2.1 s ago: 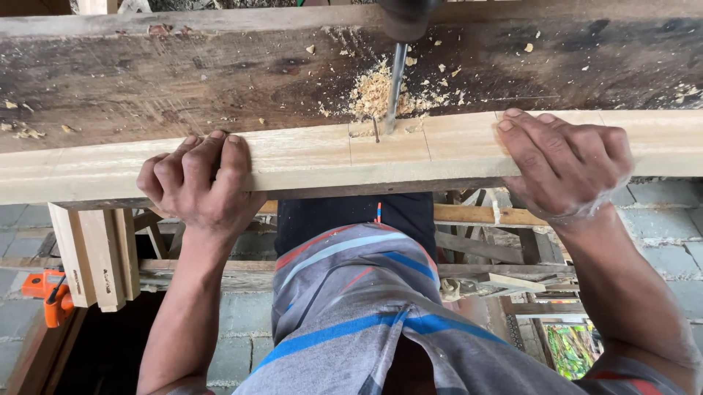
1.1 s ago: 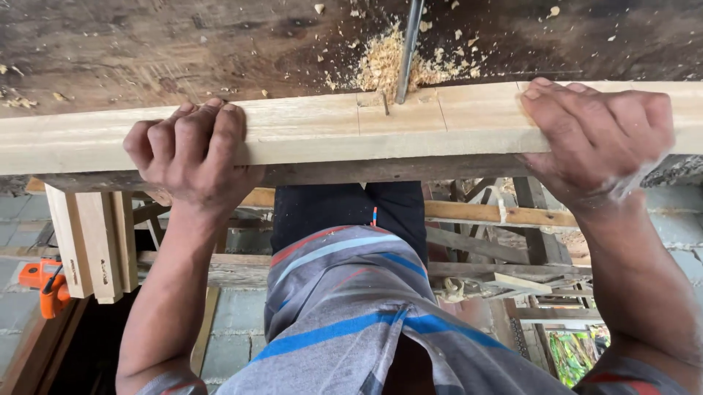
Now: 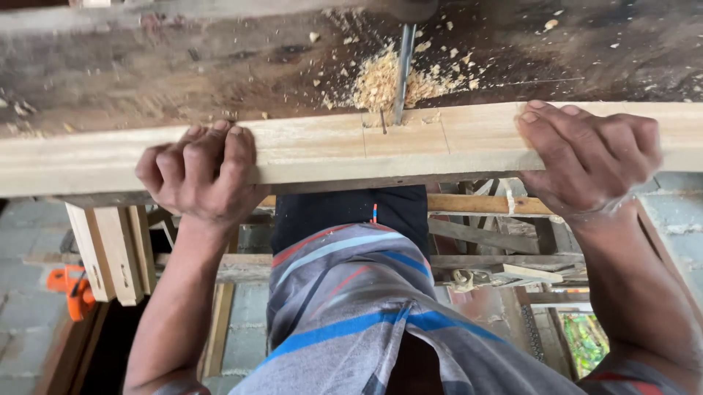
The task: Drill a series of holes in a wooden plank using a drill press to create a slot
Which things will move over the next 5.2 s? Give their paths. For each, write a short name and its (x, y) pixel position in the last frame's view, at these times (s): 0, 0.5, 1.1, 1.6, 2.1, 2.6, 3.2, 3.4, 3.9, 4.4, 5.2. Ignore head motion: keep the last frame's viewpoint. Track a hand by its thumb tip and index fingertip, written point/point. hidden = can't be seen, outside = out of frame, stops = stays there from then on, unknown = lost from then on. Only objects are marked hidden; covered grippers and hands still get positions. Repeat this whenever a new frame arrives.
long pale wooden plank: (369, 147) (362, 139) (376, 138) (375, 139) (362, 156) (355, 152) (353, 145) (349, 144) (352, 144) (352, 148) (346, 148)
left hand: (228, 126)/(237, 136) (215, 120)/(224, 124) (242, 123)/(253, 118) (231, 128)/(241, 123) (211, 144)/(233, 146) (211, 145)/(230, 142) (201, 143)/(227, 137) (200, 140)/(225, 136) (208, 136)/(219, 133) (201, 130)/(223, 135) (199, 136)/(213, 138)
right hand: (518, 174)/(525, 112) (498, 165)/(511, 98) (534, 154)/(544, 92) (524, 163)/(538, 95) (493, 179)/(505, 119) (487, 179)/(495, 116) (491, 169)/(500, 105) (490, 171)/(497, 104) (491, 161)/(511, 96) (485, 176)/(495, 113) (480, 167)/(493, 117)

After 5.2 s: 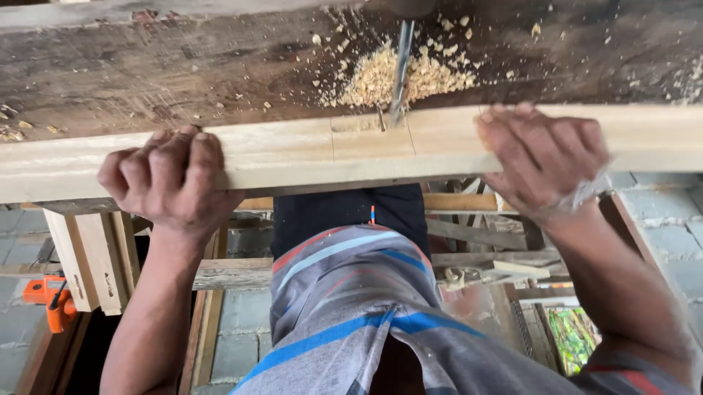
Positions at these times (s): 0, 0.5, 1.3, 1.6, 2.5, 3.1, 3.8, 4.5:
long pale wooden plank: (343, 149) (341, 137) (347, 153) (348, 151) (345, 135) (332, 147) (344, 146) (353, 134)
left hand: (189, 139)/(204, 141) (183, 130)/(198, 129) (188, 156)/(211, 144) (192, 138)/(209, 144) (178, 122)/(200, 124) (200, 131)/(204, 154) (248, 128)/(255, 140) (251, 103)/(260, 117)
right hand: (477, 167)/(488, 117) (483, 159)/(491, 102) (488, 178)/(497, 105) (478, 174)/(484, 118) (490, 160)/(496, 103) (468, 104)/(470, 94) (486, 121)/(486, 93) (490, 147)/(486, 98)

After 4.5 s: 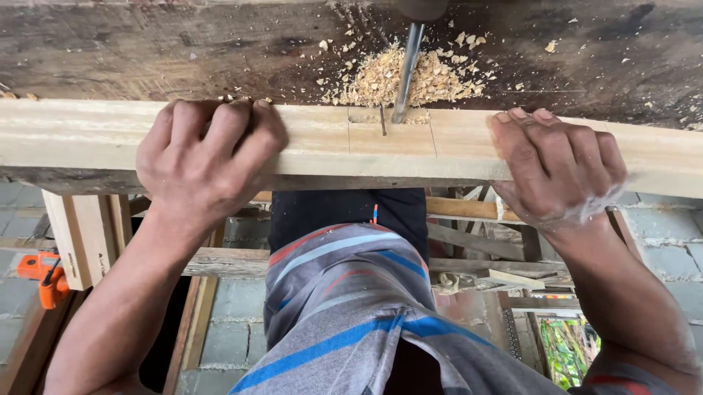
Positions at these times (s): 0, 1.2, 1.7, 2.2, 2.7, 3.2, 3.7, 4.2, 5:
long pale wooden plank: (356, 143) (346, 139) (361, 144) (362, 134) (331, 136) (377, 134) (404, 134) (338, 133) (411, 130)
left hand: (252, 105)/(261, 119) (229, 91)/(245, 114) (257, 112)/(270, 124) (257, 95)/(264, 108) (216, 100)/(225, 107) (273, 95)/(277, 116) (290, 99)/(305, 107) (213, 104)/(231, 109) (311, 97)/(315, 102)
right hand: (497, 166)/(498, 114) (479, 184)/(491, 112) (505, 161)/(513, 104) (505, 170)/(512, 95) (481, 106)/(474, 104) (553, 94)/(532, 97) (547, 139)/(555, 96) (494, 97)/(483, 94) (553, 160)/(562, 91)

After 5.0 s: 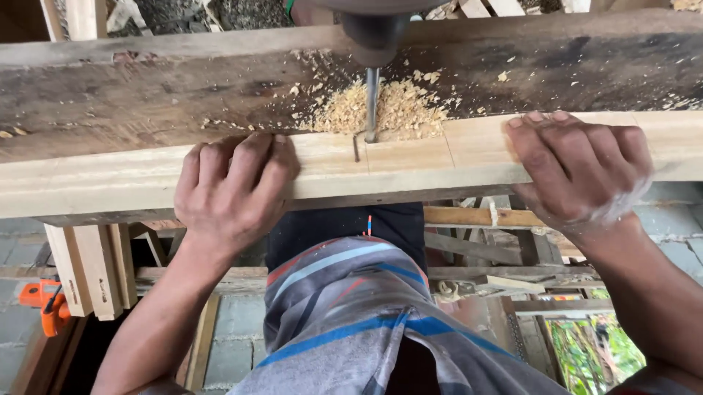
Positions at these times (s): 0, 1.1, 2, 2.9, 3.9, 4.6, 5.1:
long pale wooden plank: (371, 163) (367, 215) (442, 218) (477, 171) (474, 164) (467, 169) (470, 173)
left hand: (276, 140)/(279, 145) (291, 209)/(292, 221) (262, 226)/(270, 215) (288, 174)/(296, 168) (276, 168)/(291, 162) (274, 170)/(282, 158) (287, 177)/(294, 175)
right hand: (505, 185)/(512, 120) (498, 187)/(485, 177) (464, 211)/(503, 166) (528, 182)/(570, 128) (531, 173)/(567, 126) (530, 178)/(577, 127) (524, 184)/(563, 132)

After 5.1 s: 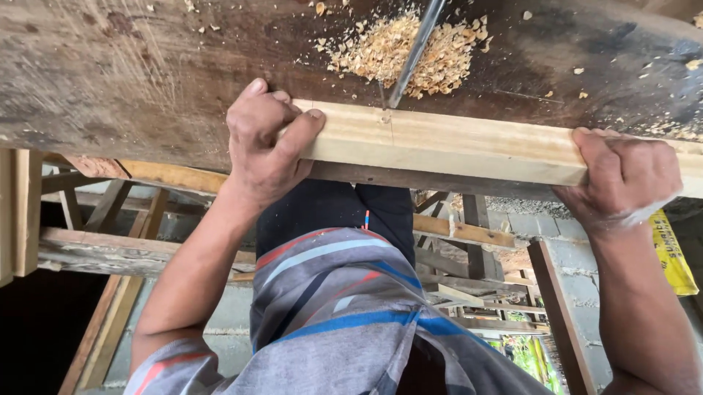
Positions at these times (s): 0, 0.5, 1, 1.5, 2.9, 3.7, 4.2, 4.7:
long pale wooden plank: (505, 151) (507, 139) (510, 134) (517, 129) (508, 129) (499, 134) (503, 132) (502, 143)
left hand: (304, 121)/(318, 117) (298, 98)/(328, 99) (301, 106)/(328, 100) (299, 107)/(330, 95) (301, 83)/(331, 86) (312, 106)/(334, 95) (319, 93)/(338, 89) (306, 117)/(325, 111)
right hand: (540, 178)/(584, 132) (564, 180)/(595, 125) (575, 150)/(607, 118) (578, 141)/(610, 120) (568, 136)/(614, 117) (598, 119)/(615, 143) (588, 132)/(597, 137) (579, 140)/(593, 129)

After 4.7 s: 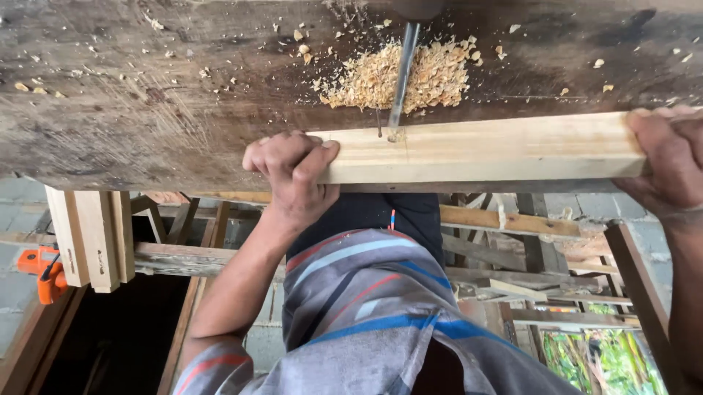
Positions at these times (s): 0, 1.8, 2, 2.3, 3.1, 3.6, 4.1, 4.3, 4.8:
long pale wooden plank: (514, 148) (515, 136) (517, 131) (520, 133) (523, 128) (521, 130) (522, 128) (520, 128) (527, 128)
left hand: (313, 147)/(328, 141) (308, 134)/(338, 121) (305, 133)/(332, 129) (308, 123)/(334, 116) (302, 122)/(332, 112) (294, 120)/(326, 111) (293, 119)/(319, 111) (297, 118)/(326, 111) (294, 113)/(319, 112)
right hand: (616, 128)/(632, 115) (645, 103)/(655, 127) (606, 127)/(649, 98) (617, 120)/(659, 100) (613, 111)/(657, 96) (601, 123)/(651, 94) (603, 139)/(638, 99) (606, 142)/(650, 97) (599, 145)/(643, 98)

